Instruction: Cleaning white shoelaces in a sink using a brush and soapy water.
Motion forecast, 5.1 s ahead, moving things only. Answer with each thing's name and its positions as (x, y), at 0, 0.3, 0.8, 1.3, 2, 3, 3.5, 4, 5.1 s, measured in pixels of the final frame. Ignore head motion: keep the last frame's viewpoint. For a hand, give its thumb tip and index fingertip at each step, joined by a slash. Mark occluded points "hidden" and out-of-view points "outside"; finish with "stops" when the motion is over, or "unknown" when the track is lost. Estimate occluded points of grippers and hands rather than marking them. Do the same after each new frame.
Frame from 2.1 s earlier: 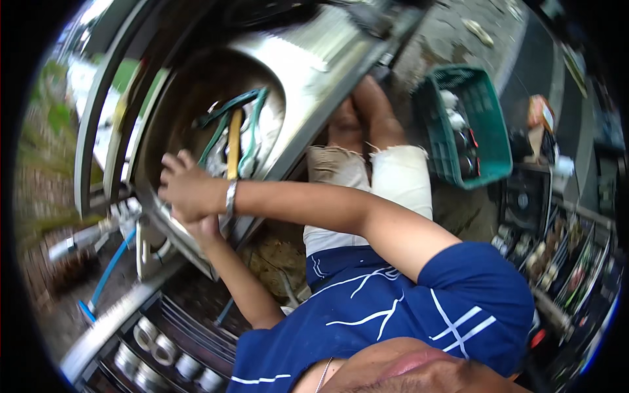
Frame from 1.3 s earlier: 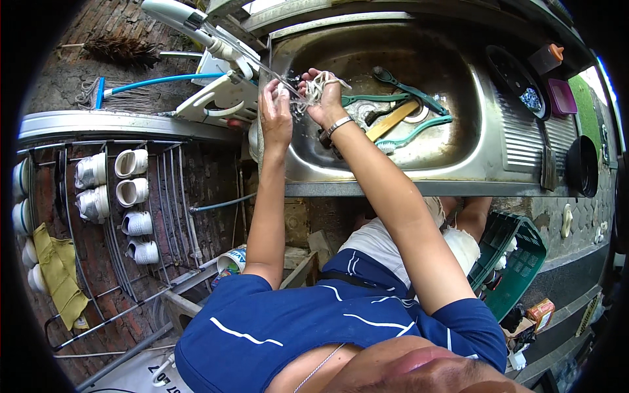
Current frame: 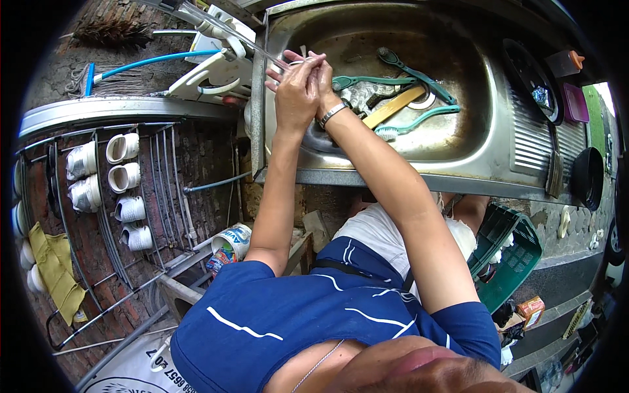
white shoelaces: (306, 59) (306, 68) (295, 88) (313, 79) (297, 73) (304, 81) (292, 74) (281, 67) hidden
left hand: (321, 75)/(320, 61) (279, 65)/(269, 50) (280, 79)/(290, 68) (310, 76)/(308, 70) (283, 88)/(292, 79) (269, 67)/(292, 77) (353, 65)/(365, 64) (300, 105)/(307, 84) (292, 59)/(305, 47)
right hand: (310, 53)/(283, 53) (317, 45)/(304, 47) (307, 47)/(295, 49) (318, 58)/(295, 61) (300, 59)/(302, 75) (323, 49)/(305, 55) (331, 45)/(332, 44) (291, 45)/(280, 52) (291, 58)/(289, 45)

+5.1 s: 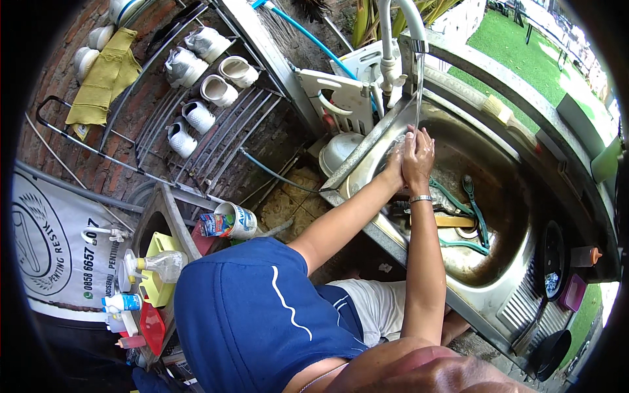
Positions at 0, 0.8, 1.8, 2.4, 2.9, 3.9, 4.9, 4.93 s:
white shoelaces: hidden hidden (396, 139) (389, 151) (395, 149) (407, 147) hidden hidden
left hand: (406, 134)/(420, 133) (390, 130)/(391, 128) (390, 127)/(407, 129) (391, 151)/(384, 125) (405, 133)/(428, 142) (408, 138)/(415, 130) (399, 157)/(398, 149) (400, 156)/(400, 149)
right hand: (408, 134)/(413, 124) (397, 130)/(393, 134) (413, 127)/(405, 125) (407, 129)/(391, 135) (407, 138)/(407, 136) (434, 147)/(418, 135) (402, 133)/(392, 141) (401, 130)/(393, 142)

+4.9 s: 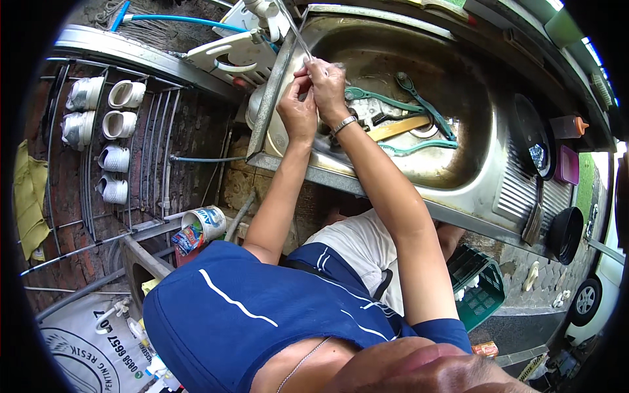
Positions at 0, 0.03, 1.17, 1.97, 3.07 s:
white faucet handle: (274, 28) (274, 28) (274, 28) (274, 28) (259, 23)
left hand: (315, 85)/(311, 77) (315, 84)/(313, 77) (305, 69)/(293, 54) (291, 52)/(295, 44) (244, 21)/(261, 12)
right hand: (307, 60)/(301, 73) (304, 57)/(301, 73) (312, 52)/(295, 46) (309, 63)/(297, 58) (354, 65)/(338, 65)

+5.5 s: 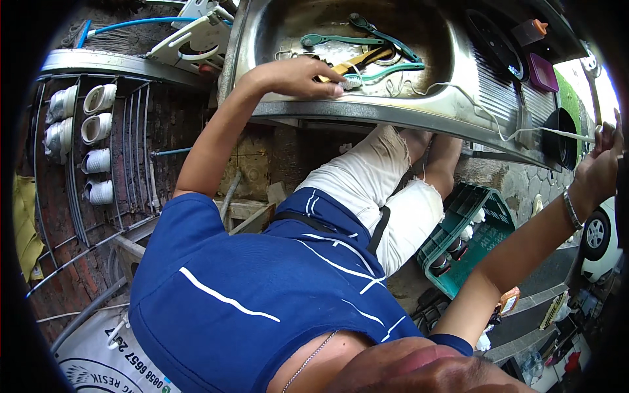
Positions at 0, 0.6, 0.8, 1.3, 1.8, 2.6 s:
white shoelaces: (477, 104) (471, 101) (473, 103) (513, 70) outside outside
left hand: (334, 78)/(339, 68) (276, 46)/(274, 44) (274, 43)/(272, 35) unknown

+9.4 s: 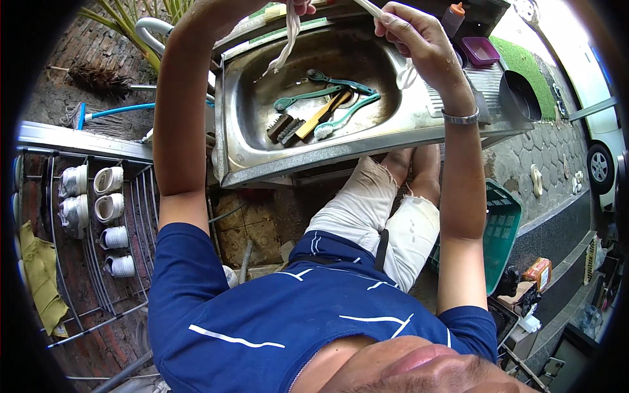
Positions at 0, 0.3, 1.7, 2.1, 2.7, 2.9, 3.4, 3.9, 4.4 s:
white shoelaces: (292, 29) (334, 45) (336, 37) (325, 33) (408, 49) (409, 62) (426, 88) (412, 59) (403, 51)
right hand: (386, 14)/(381, 31) (355, 9)/(351, 26) outside outside unknown

